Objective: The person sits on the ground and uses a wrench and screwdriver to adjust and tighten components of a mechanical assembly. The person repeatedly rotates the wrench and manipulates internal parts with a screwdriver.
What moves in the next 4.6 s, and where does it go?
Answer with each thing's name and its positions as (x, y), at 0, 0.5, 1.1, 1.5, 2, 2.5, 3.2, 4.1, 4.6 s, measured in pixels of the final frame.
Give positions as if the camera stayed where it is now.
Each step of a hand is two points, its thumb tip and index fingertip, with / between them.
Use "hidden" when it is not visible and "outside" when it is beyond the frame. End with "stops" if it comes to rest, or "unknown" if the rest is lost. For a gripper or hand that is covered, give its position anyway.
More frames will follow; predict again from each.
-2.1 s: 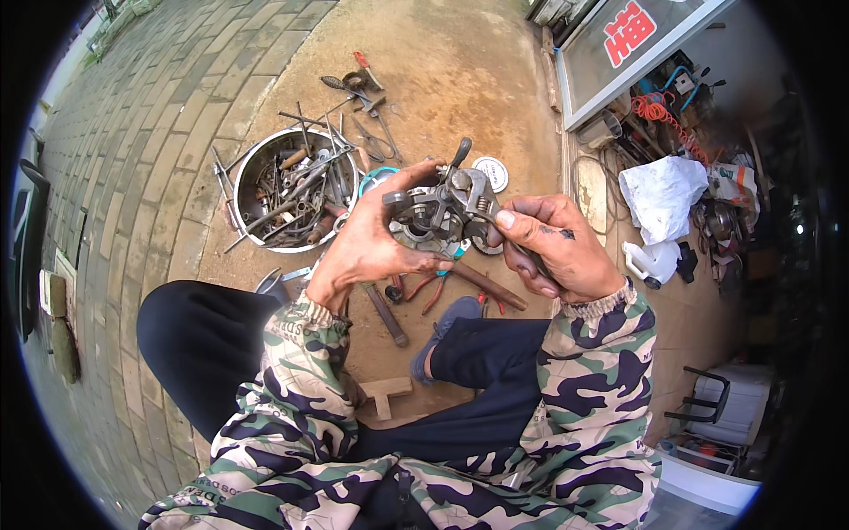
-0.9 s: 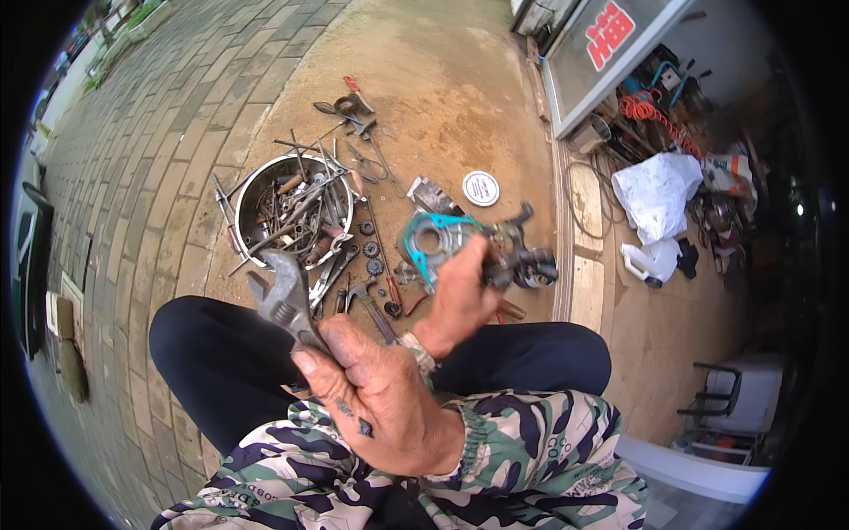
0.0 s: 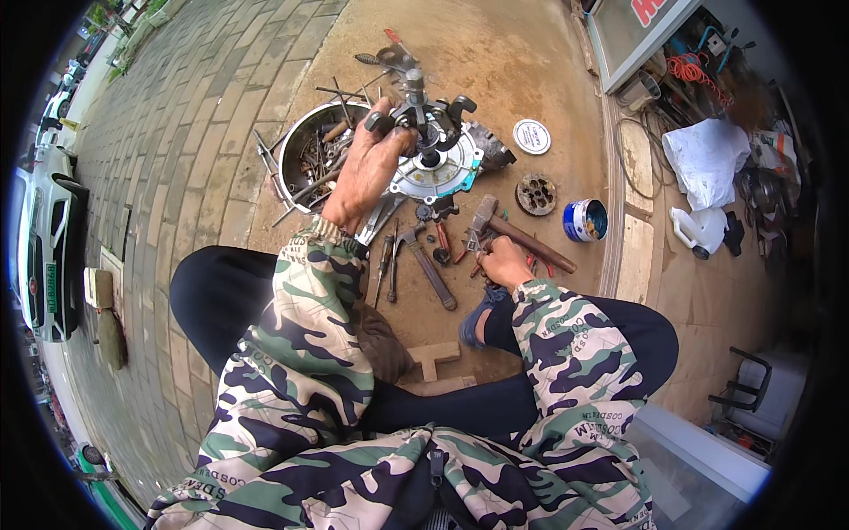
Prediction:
adjustable wrench: (483, 252) (498, 228) (439, 287) (423, 303) stops
three-jaw puller on gearbox cover: (428, 136) (434, 140) (435, 145) (433, 138) (420, 134) (418, 128) (424, 132) (405, 146) (406, 152)
claw hammer: (427, 265) (427, 265) (427, 265) (427, 265) (427, 265) (426, 273) (468, 271) (506, 219) (479, 237)
left hand: (408, 135)/(410, 117) (420, 148)/(428, 124) (421, 147)/(426, 126) (426, 141)/(425, 127) (443, 143)/(419, 124) (433, 139)/(392, 106) (422, 131)/(407, 106) (385, 147)/(373, 126) (386, 146)/(373, 118)
right hand: (476, 254)/(482, 251) (491, 224)/(490, 233) (440, 294)/(450, 291) (504, 231)/(502, 233) (440, 288)/(454, 287) (426, 291)/(435, 280) (472, 288)/(479, 282) (500, 209)/(472, 225) (475, 218)/(458, 238)

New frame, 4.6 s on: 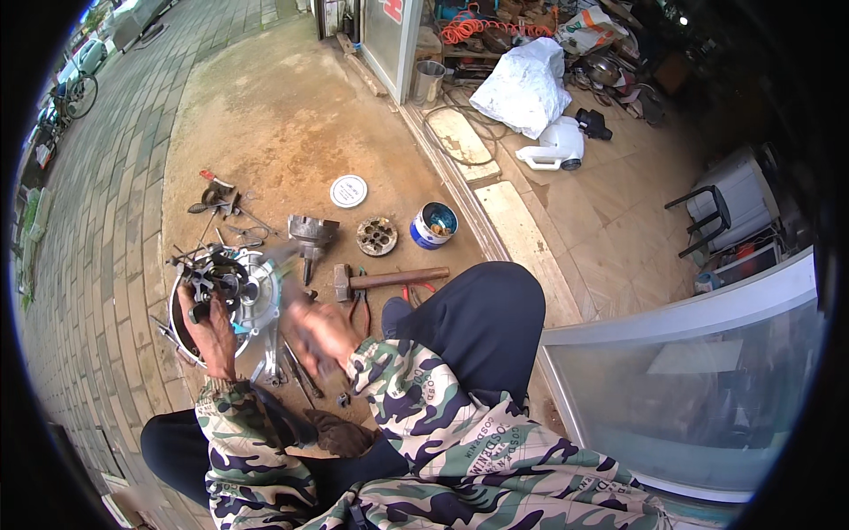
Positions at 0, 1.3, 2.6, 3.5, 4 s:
three-jaw puller on gearbox cover: (228, 285) (229, 291) (226, 278) (238, 270) (263, 257)
claw hammer: (302, 318) (253, 325) (321, 370) (305, 413) (305, 413)
left hand: (211, 290)/(193, 274) (225, 291)/(203, 267) (218, 292)/(204, 268) (242, 277)/(210, 238) (287, 292)/(243, 260)
right hand: (294, 305)/(296, 327) (282, 313)/(285, 335) (336, 383)/(344, 377) (216, 272)/(239, 194) (250, 224)/(250, 198)

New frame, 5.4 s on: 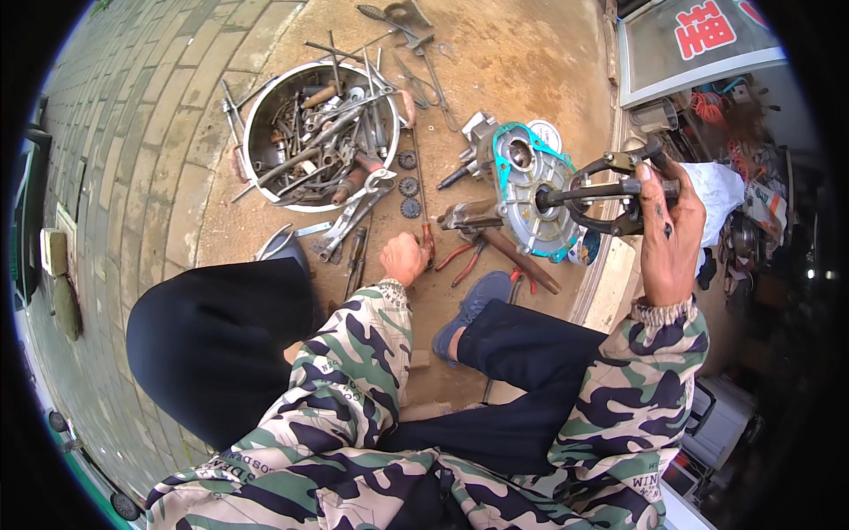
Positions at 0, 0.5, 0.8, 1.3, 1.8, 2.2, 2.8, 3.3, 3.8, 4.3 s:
three-jaw puller on gearbox cover: (577, 195) (582, 198) (578, 200) (565, 176) (557, 178) (560, 183) (559, 186) (545, 179) (537, 193) (535, 199)
long red-handled screwdriver: (421, 192) (422, 199) (425, 194) (364, 126) (323, 229) (382, 255) (385, 249) (438, 275) (433, 268) (427, 262)
left hand: (426, 246)/(413, 247) (429, 233)/(419, 232) (439, 223)/(426, 229) (352, 187)/(332, 193) (252, 352)/(240, 340) (302, 361)/(291, 343) (317, 358)/(307, 347) (377, 381)/(366, 366) (382, 374)/(365, 362) (367, 369)/(362, 345)
right hand: (642, 166)/(647, 156) (648, 172)/(651, 158) (644, 173)/(651, 154) (612, 131)/(622, 146) (601, 129)/(613, 146) (607, 134)/(619, 151) (618, 134)/(616, 157) (608, 135)/(624, 113) (589, 145)/(607, 127) (624, 153)/(610, 119)

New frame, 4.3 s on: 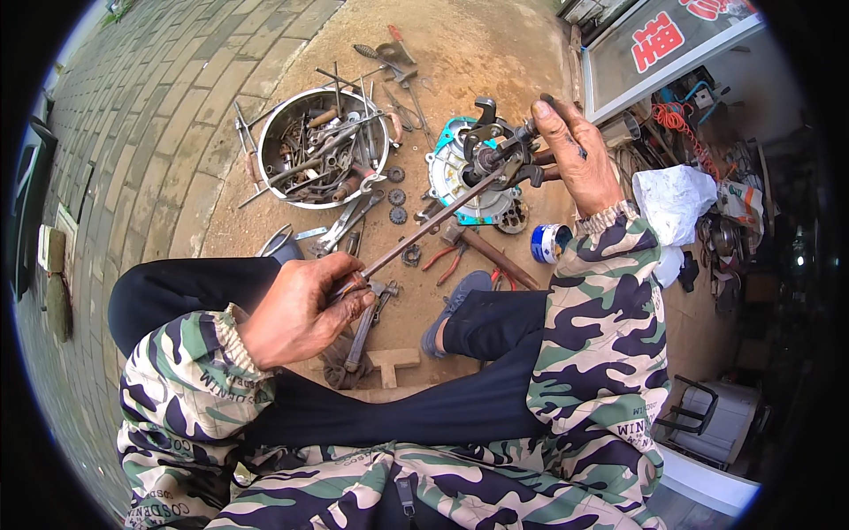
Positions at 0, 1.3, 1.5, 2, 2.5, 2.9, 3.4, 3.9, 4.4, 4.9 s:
adjustable wrench: (356, 280) (356, 280) (356, 280) (356, 280) hidden hidden hidden (380, 313) (378, 307) (422, 283)
three-jaw puller on gearbox cover: (491, 159) (470, 163) (473, 151) (467, 145) (481, 149) (468, 156) (444, 147) (448, 156) (454, 159) (464, 155)
long red-handled screwdriver: (414, 238) (421, 201) (374, 191) (386, 172) (402, 176) (402, 181) (392, 172) (400, 175) (407, 175) (380, 170)
left hand: (364, 300)/(360, 281) (449, 223)/(423, 196) (480, 190)/(440, 177) (451, 173)/(414, 172) (467, 184)/(436, 180) (434, 194)/(433, 181) (420, 179)/(417, 173) (417, 192)/(417, 180) (426, 195)/(422, 180) (449, 183)/(415, 175)
right hand: (537, 104)/(544, 103) (486, 109)/(532, 143) (489, 93)/(533, 138) (542, 189)/(541, 200) (378, 300)/(378, 296) (383, 303)/(382, 298) (374, 290)/(377, 285) (384, 311)/(384, 309) (392, 320)/(390, 313) (425, 293)/(428, 293)

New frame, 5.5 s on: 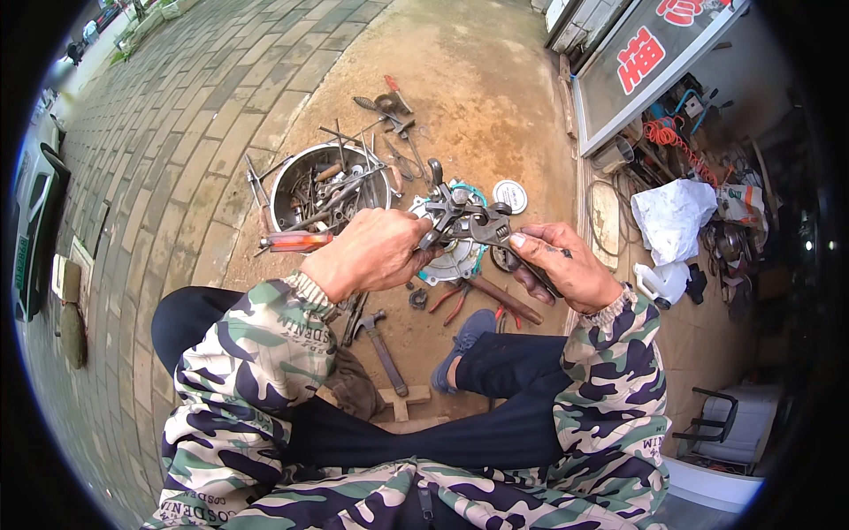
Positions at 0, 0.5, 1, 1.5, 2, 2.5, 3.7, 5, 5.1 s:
adjustable wrench: (517, 246) (523, 218) (521, 226) (511, 228) (527, 222) (517, 248) (518, 247) (539, 222) (544, 218)
three-jaw puller on gearbox cover: (451, 223) (454, 223) (458, 227) (458, 225) (463, 224) (449, 234) (439, 218) (456, 241) (460, 237)
long red-handled screwdriver: (371, 240) (376, 241) (377, 241) (377, 242) (395, 232) (395, 255) (410, 246) (406, 239) (401, 236)
left hand: (436, 255)/(410, 244) (435, 259)/(414, 246) (437, 260)/(417, 249) (441, 260)/(422, 244) (384, 247)/(364, 238) (399, 260)/(386, 260) (442, 254)/(400, 259) (425, 271)/(396, 244) (435, 271)/(398, 243)
right hand: (512, 238)/(510, 263) (519, 235)/(522, 212) (518, 243)/(521, 216) (502, 245)/(507, 251) (506, 234)/(508, 241) (491, 252)/(499, 265) (481, 261)/(489, 286) (497, 222)/(507, 225) (500, 220)/(511, 225)

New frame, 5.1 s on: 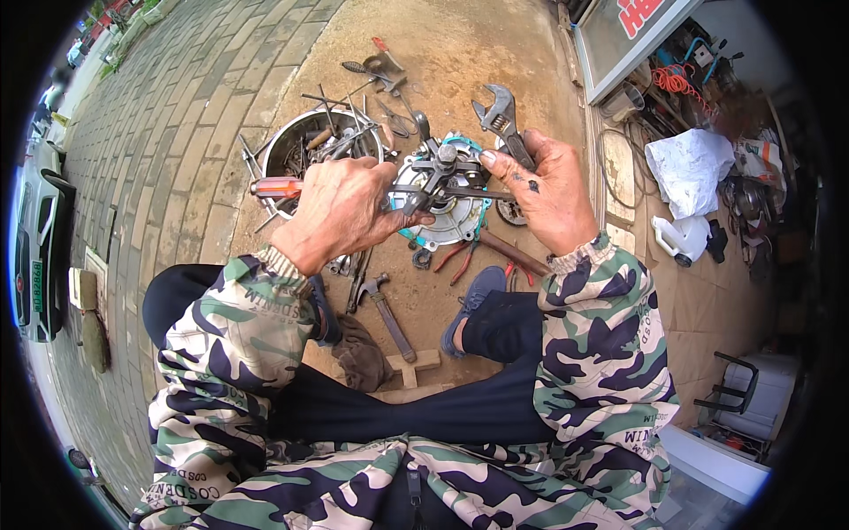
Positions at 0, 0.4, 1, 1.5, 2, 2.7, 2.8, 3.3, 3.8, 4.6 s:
adjustable wrench: (513, 140) (522, 139) (517, 136) (520, 163) (496, 192) (502, 209) (505, 215) (515, 227) (520, 232) (550, 223)
three-jaw puller on gearbox cover: (440, 183) (446, 182) (446, 172) (439, 186) (448, 202) (459, 216) (459, 216) (461, 217) (453, 208) (444, 208)
long red-handled screwdriver: (378, 188) (380, 195) (368, 192) (358, 189) (373, 192) (382, 191) (382, 192) (384, 191) (382, 194) (371, 189)
left hand: (418, 223)/(376, 196) (409, 222)/(384, 196) (424, 209)/(401, 186) (410, 218)/(401, 198) (414, 233)/(416, 210) (413, 241)/(421, 219) (410, 240)/(416, 220) (410, 242)/(424, 221) (413, 236)/(412, 213) (408, 230)/(406, 211)
right hand: (482, 160)/(498, 165) (489, 156)/(520, 169) (490, 144)/(518, 164) (515, 170)/(537, 193) (483, 207)/(489, 195) (488, 218)/(488, 228) (490, 216)/(488, 226) (501, 227)/(483, 227) (494, 226)/(502, 236) (538, 213)/(537, 219)

